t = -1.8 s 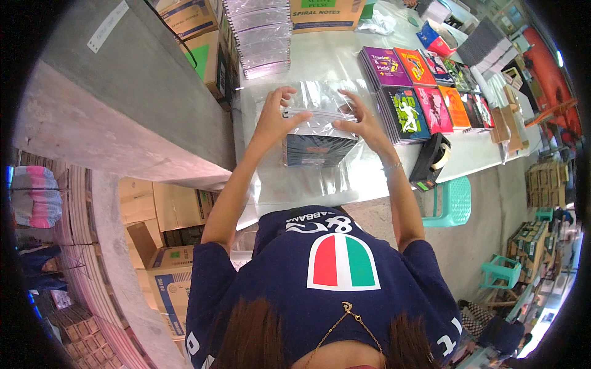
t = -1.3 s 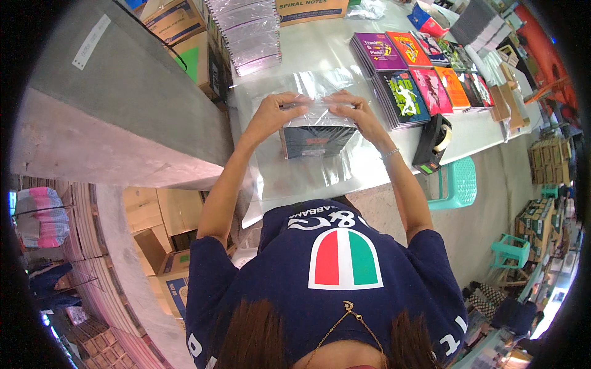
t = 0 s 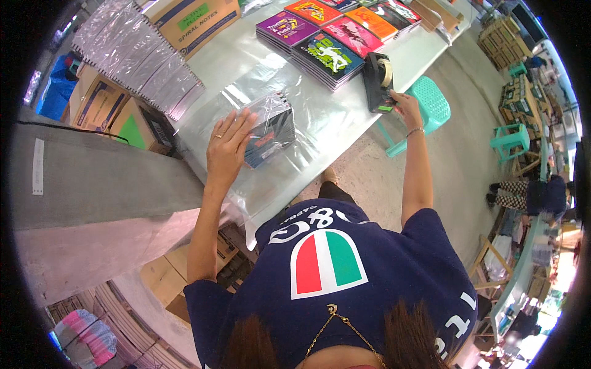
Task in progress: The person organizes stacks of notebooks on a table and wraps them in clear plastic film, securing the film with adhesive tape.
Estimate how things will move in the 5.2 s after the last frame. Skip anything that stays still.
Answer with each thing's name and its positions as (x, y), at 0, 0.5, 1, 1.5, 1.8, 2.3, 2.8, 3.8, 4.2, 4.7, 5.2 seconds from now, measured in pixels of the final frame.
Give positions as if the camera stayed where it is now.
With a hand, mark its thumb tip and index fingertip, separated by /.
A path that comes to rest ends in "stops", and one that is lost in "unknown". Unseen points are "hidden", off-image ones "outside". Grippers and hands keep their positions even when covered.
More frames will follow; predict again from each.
plastic-wrapped notebook bundle: (267, 130) (265, 130) (265, 127) (264, 127) (262, 125) (283, 164) outside hidden hidden hidden hidden
purple track and field notebook: (288, 27) (288, 27) (288, 27) (288, 27) (288, 27) (288, 27) (288, 27) (275, 32) (314, 2) (401, 73) (401, 79)
orange-red volleyball notebook: (313, 11) (313, 11) (313, 11) (313, 11) (313, 11) (313, 11) (313, 11) (313, 11) (313, 11) (313, 11) (296, 27)
piece of clear tape: hidden (390, 117) (264, 137) (264, 134) hidden hidden hidden hidden hidden hidden hidden
left hand: (249, 136)/(254, 116) (250, 135)/(254, 115) (250, 137)/(254, 115) (253, 139)/(255, 116) (256, 132)/(237, 107) (253, 171)/(251, 155) unknown
right hand: (391, 90)/(389, 94) (385, 115)/(382, 118) (263, 135)/(268, 142) (266, 134)/(273, 144) (313, 111)/(310, 116) (308, 132)/(301, 133) unknown

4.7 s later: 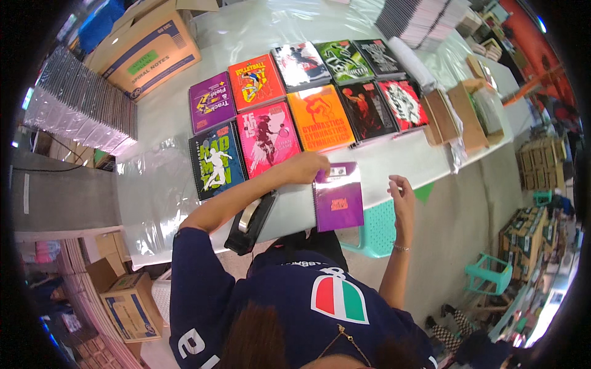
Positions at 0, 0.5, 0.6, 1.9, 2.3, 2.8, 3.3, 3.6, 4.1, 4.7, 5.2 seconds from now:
orange-red volleyball notebook: (256, 81) (254, 86) (251, 88) (335, 195) (335, 195) (335, 195) hidden hidden hidden hidden hidden
white and navy notebook: (300, 65) (299, 64) (296, 63) (363, 202) (363, 202) hidden hidden hidden hidden hidden hidden
black jiu-jitsu notebook: (380, 57) (380, 57) (380, 57) (381, 57) (405, 45) (315, 191) stops
green soccer notebook: (344, 61) (344, 61) (344, 61) (344, 61) (341, 65) (324, 82) (348, 187) (348, 187) hidden hidden hidden
red and white baseball notebook: (404, 104) (404, 104) (404, 104) (404, 104) (404, 104) (404, 104) (416, 111) (440, 121) (368, 212) stops
black basketball notebook: (367, 111) (367, 111) (367, 111) (367, 111) (367, 111) (367, 111) (366, 112) (365, 90) (340, 190) stops
orange gymnastics notebook: (320, 118) (320, 118) (320, 118) (320, 118) (320, 118) (320, 118) (320, 118) (320, 118) (317, 123) (374, 111) (339, 180)
pink tennis notebook: (269, 138) (269, 138) (269, 138) (269, 138) (269, 138) (269, 138) (269, 138) (269, 138) (269, 138) (263, 144) (290, 145)
left hand: (320, 169)/(326, 168) (254, 93)/(223, 82) (249, 92)/(220, 81) (349, 68)/(327, 52) (316, 48)/(307, 36) (281, 53)/(265, 48) (353, 100)/(333, 83) (351, 67)/(338, 59) (293, 141)/(267, 134) (262, 124)/(237, 114) (265, 113)/(251, 99)
right hand: (392, 181)/(391, 177) (307, 80)/(323, 60) (306, 79)/(321, 61) (392, 72)/(405, 69) (426, 57)/(431, 56) (384, 112)/(379, 101) (438, 115)/(442, 114) (464, 106)/(464, 98) (317, 100)/(318, 83) (412, 128)/(404, 128) (394, 182)/(396, 182)

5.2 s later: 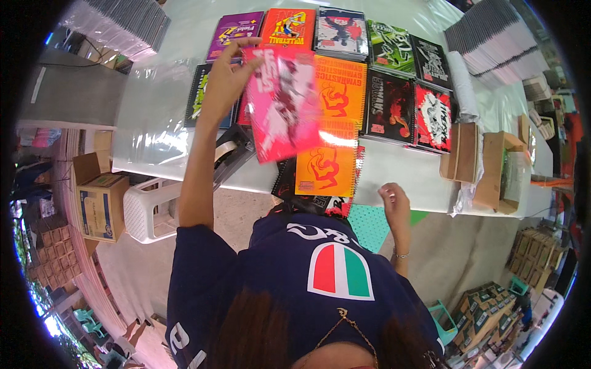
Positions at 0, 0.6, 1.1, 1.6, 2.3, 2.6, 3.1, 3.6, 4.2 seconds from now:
black jiu-jitsu notebook: (284, 177) (284, 177) (284, 153) hidden hidden hidden hidden hidden hidden
orange gymnastics notebook: (327, 161) (327, 161) (332, 147) (337, 132) hidden hidden hidden hidden hidden
pink tennis notebook: (283, 103) (325, 161) (314, 162) (300, 171) hidden hidden hidden hidden hidden
blue badminton notebook: (201, 96) (207, 91) (356, 154) (332, 178) hidden hidden hidden hidden hidden
stack of assorted notebooks with blue cover: hidden hidden hidden (321, 185) (149, 158) (115, 130) (129, 127) (143, 127) (134, 118)
left hand: (267, 62)/(260, 44) (198, 89)/(187, 88) (294, 163)/(283, 155) (312, 180)/(306, 178) (137, 179)/(137, 136) (123, 147)/(126, 128) (130, 143)/(133, 110) (141, 144)/(142, 119) (135, 131)/(142, 114)
right hand: (382, 190)/(385, 190) (346, 176)/(368, 160) (373, 159)/(369, 154) (349, 187)/(348, 179) (216, 182)/(222, 165) (143, 143)/(154, 110) (159, 143)/(168, 122) (168, 140)/(175, 131) (156, 133)/(170, 111)

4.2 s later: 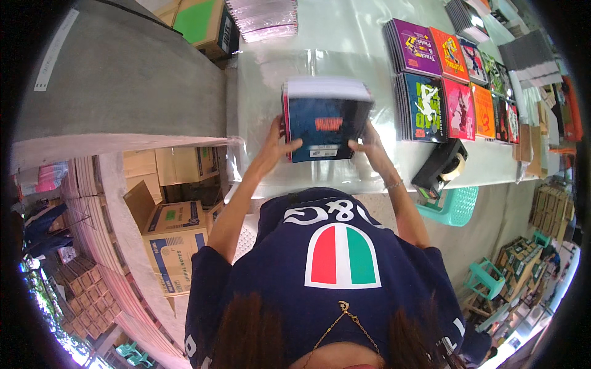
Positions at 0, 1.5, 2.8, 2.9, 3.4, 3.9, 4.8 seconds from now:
stack of assorted notebooks with blue cover: (326, 122) (314, 108) stops
clear plastic film sheet: (319, 120) (319, 120) (335, 120) (329, 126) (320, 129) (316, 128) (315, 125)
left hand: (301, 139)/(288, 116) (277, 106)/(280, 102) (313, 181)/(315, 177) (324, 185)/(326, 182) (351, 181)/(361, 185) (327, 170)/(342, 180) (237, 160)/(241, 157)
right hand: (348, 142)/(354, 114) (327, 111)/(337, 103) (377, 148)/(377, 150) (383, 153)/(382, 152) (383, 156)/(385, 153) (384, 162)/(384, 155) (391, 161)/(391, 148)

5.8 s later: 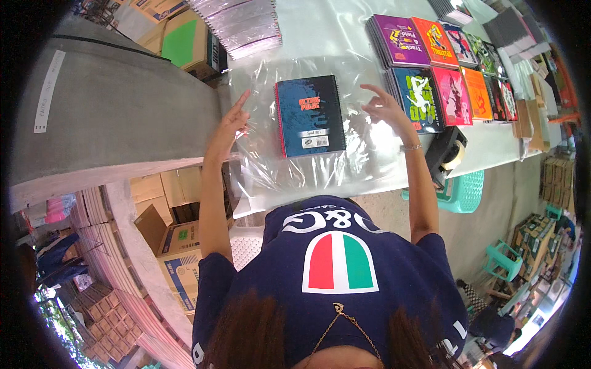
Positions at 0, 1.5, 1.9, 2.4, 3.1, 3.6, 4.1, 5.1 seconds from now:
left hand: (247, 112)/(248, 96) (261, 116)/(264, 92) (270, 104)/(276, 88) (267, 105)/(277, 91) (261, 104)/(257, 92) (264, 118)/(263, 116) (261, 112)/(259, 112) (314, 113)/(312, 118)
right hand: (363, 107)/(361, 89) (356, 106)/(341, 80) (350, 106)/(337, 84) (349, 104)/(335, 85) (361, 104)/(364, 80) (370, 111)/(369, 114) (361, 108)/(362, 111) (323, 117)/(326, 124)

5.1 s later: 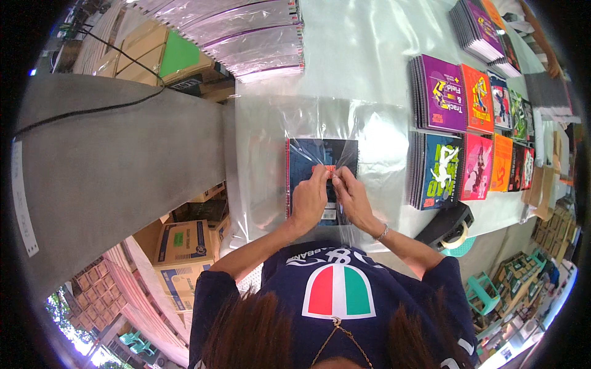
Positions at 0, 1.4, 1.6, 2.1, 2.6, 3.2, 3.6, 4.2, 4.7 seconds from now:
piece of clear tape: hidden hidden hidden hidden hidden hidden hidden (419, 247) (333, 175)
left hand: (326, 173)/(324, 175) (329, 199)/(330, 151) (334, 200)/(336, 150) (331, 205)/(336, 153) (331, 205)/(330, 145) (318, 177)/(316, 154) (319, 177)/(316, 155) (318, 177)/(314, 154) (321, 182)/(318, 155)
right hand: (335, 178)/(337, 184) (340, 168)/(341, 175) (340, 169)/(340, 174) (332, 171)/(331, 167) (335, 186)/(331, 160) (379, 197)/(402, 187) (437, 239)/(435, 238) (417, 252)/(414, 253) (336, 183)/(341, 180)

